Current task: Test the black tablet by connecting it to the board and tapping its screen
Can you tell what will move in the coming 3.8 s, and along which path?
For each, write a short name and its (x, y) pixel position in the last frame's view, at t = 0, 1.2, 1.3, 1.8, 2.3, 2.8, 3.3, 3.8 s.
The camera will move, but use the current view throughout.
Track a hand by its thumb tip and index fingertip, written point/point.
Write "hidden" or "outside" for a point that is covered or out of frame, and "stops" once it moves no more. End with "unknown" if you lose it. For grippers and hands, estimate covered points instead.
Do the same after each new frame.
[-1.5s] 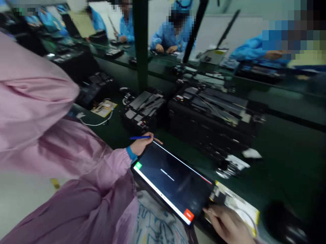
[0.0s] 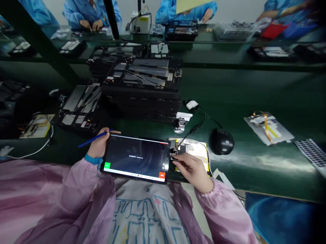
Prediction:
right hand: (175, 161)/(172, 158) (174, 163)/(171, 162) (175, 163)/(172, 161) (176, 164)/(174, 165) (177, 164)/(175, 167) (178, 162)/(177, 166) (177, 161)/(176, 167) (174, 164)/(173, 170)

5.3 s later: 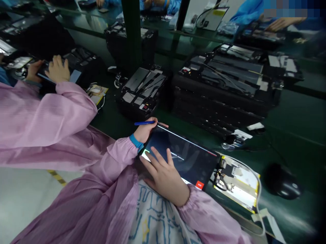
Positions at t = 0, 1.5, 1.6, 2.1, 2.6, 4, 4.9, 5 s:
black tablet: (179, 160) (178, 157) (177, 155) (182, 156) (181, 157) (181, 155) (179, 152) (179, 152)
right hand: (143, 180)/(138, 160) (217, 157)/(231, 139) (224, 152)/(233, 140) (226, 150)/(220, 148) (221, 152)/(216, 151) (220, 150)/(215, 150) (239, 176)/(260, 162) (244, 173)/(256, 163)

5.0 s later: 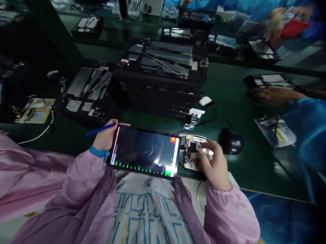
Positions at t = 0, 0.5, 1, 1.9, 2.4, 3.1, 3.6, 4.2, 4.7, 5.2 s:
black tablet: (145, 151) (145, 152) (144, 153) (144, 153) (143, 152) (143, 153) (145, 154) (147, 166) (143, 155) (145, 149)
blue pen: (101, 129) (101, 129) (101, 128) (101, 129) (101, 128) (101, 129) (94, 138) (60, 207) (99, 173) (104, 163)
left hand: (120, 125)/(117, 124) (119, 124)/(117, 124) (119, 125)/(116, 123) (118, 125)/(116, 124) (118, 124)/(116, 123) (118, 125)/(115, 124) (116, 130)/(107, 128) (89, 180)/(95, 176) (109, 165)/(102, 170) (114, 157)/(106, 152)
right hand: (200, 151)/(207, 139) (199, 149)/(203, 139) (195, 157)/(188, 151) (192, 154)/(191, 153) (191, 156)/(187, 153) (189, 159)/(186, 158) (192, 160)/(195, 159) (185, 163)/(181, 154) (179, 167)/(168, 158) (168, 157)/(172, 148)

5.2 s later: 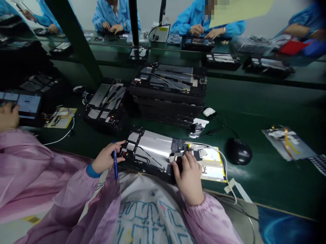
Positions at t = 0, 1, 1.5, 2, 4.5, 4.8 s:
black tablet: (169, 80) (169, 80) (169, 80) (169, 80) (159, 80) (162, 86)
blue pen: (116, 163) (135, 163) (162, 161) (118, 160) (116, 104) (103, 125)
left hand: (125, 158)/(118, 154) (157, 162)/(164, 165) (174, 165)/(173, 170) (127, 147)/(128, 145) (124, 94)/(119, 98) (109, 106)/(105, 112)
right hand: (175, 162)/(179, 153) (180, 158)/(178, 139) (190, 158)/(180, 139) (196, 137)/(202, 122) unknown

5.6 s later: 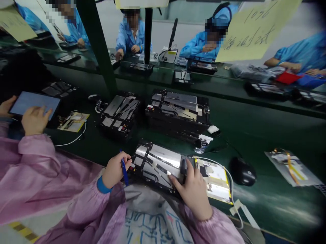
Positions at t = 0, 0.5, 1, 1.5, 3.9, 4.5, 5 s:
blue pen: (124, 169) (125, 169) (125, 166) (123, 161) (117, 179) (116, 173) (144, 170)
left hand: (131, 161)/(126, 164) (131, 159)/(126, 162) (133, 157)/(127, 158) (132, 153)/(126, 155) (121, 171)/(126, 172) (122, 164)/(118, 172) (153, 161)/(151, 165)
right hand: (172, 174)/(186, 160) (174, 171)/(180, 162) (172, 174)/(177, 165) (168, 176)/(176, 164) (195, 174)/(187, 171) (184, 170)/(189, 165) (209, 171)/(204, 172)

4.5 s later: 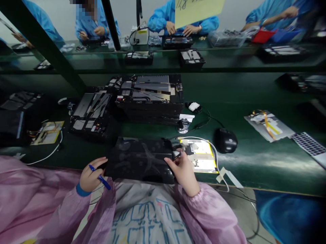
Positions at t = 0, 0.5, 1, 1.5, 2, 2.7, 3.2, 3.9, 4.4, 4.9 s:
black tablet: (142, 161) (146, 160) (156, 159) stops
blue pen: (100, 178) (119, 170) (183, 157) (178, 152) (174, 153) (176, 156) (182, 153) (185, 155) (193, 162) (185, 164)
left hand: (104, 167)/(102, 176) (129, 157)/(127, 162) (193, 153)/(187, 149) (182, 147)/(181, 149) (177, 148)/(177, 149) (176, 149)/(178, 151) (181, 151)/(182, 149) (180, 147)/(183, 147) (203, 161)/(197, 156) (193, 158)/(188, 156)
right hand: (165, 156)/(172, 150) (188, 152)/(186, 153) (194, 150)/(192, 149) (197, 151)/(193, 150) (193, 158)/(186, 154) (192, 158)/(188, 152) (191, 158)/(187, 152) (190, 157)/(186, 151) (203, 159)/(203, 155) (197, 156)/(197, 157)

